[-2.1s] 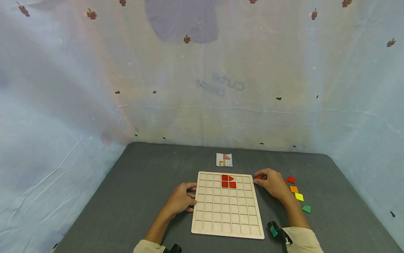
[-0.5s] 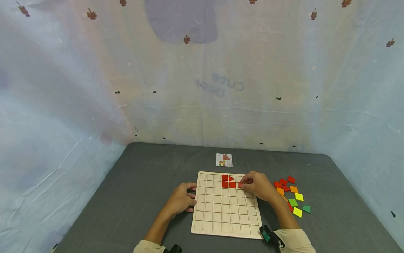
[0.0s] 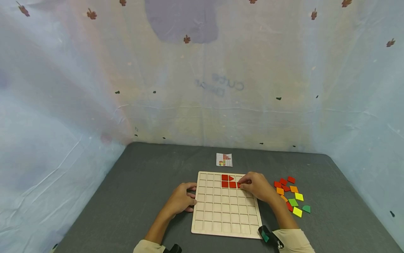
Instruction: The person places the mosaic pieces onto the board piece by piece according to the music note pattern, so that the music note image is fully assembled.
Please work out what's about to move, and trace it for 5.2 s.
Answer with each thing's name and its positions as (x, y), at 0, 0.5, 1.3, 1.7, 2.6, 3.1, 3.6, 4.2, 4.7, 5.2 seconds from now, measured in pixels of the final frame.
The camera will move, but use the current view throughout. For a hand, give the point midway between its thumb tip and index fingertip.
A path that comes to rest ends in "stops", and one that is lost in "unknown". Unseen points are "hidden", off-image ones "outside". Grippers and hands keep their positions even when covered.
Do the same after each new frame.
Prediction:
red square tile: (291, 180) (291, 180) (291, 180) (291, 180) (291, 180) (290, 180) (290, 179) (274, 175) (257, 175) (243, 180)
right hand: (237, 186) (237, 185) (261, 175) (275, 175) (288, 178) (289, 181) (290, 181) (273, 177) (255, 177) (241, 182)

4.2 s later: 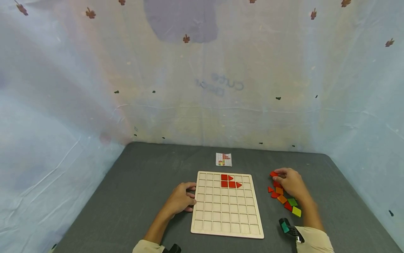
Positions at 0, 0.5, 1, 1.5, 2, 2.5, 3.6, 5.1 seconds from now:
red square tile: (274, 174) (256, 175) (242, 179) (232, 184) (228, 188) (226, 190) stops
right hand: (272, 177) (254, 177) (240, 181) (230, 186) (225, 191) (224, 192) (233, 185) (271, 175)

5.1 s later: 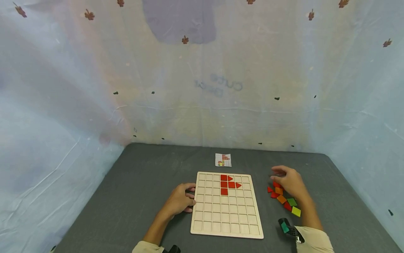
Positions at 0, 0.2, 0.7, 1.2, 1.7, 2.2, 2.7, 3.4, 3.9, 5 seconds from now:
red square tile: (282, 182) (282, 182) (282, 182) (282, 182) (284, 181) (281, 178) (269, 176) (252, 178) (241, 183) (233, 191)
right hand: (270, 175) (274, 175) (279, 179) (282, 180) (284, 183) (281, 181) (268, 179) (250, 180) (240, 185) (231, 193)

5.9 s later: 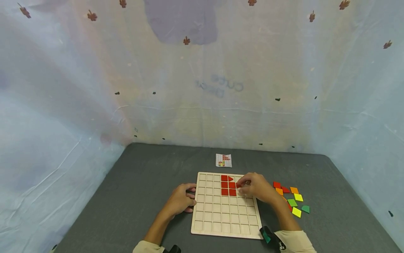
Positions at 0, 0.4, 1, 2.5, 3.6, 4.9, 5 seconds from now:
red square tile: (277, 185) (277, 185) (277, 185) (277, 185) (275, 183) (250, 184) (247, 186)
right hand: (236, 189) (245, 184) (258, 180) (274, 185) (274, 186) (248, 188) (245, 189)

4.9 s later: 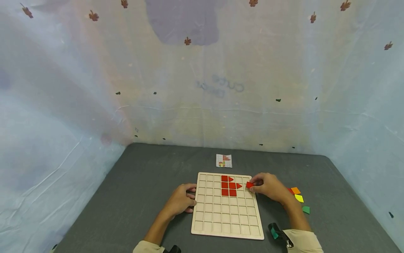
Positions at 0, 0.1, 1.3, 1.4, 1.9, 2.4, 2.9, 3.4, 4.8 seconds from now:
red square tile: (250, 185) (247, 186) (241, 193) stops
right hand: (248, 188) (246, 189) (240, 195) (241, 194) (251, 187) (261, 186) (266, 189) stops

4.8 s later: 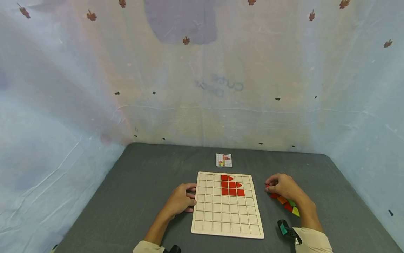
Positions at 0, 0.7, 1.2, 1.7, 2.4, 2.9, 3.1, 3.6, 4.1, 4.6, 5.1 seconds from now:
red triangle tile: (268, 186) (256, 186) (249, 189) (248, 193) stops
right hand: (264, 189) (251, 189) (244, 193) (246, 195) (246, 193) (253, 183) (261, 183) (281, 187) (293, 188) (294, 190) (296, 191)

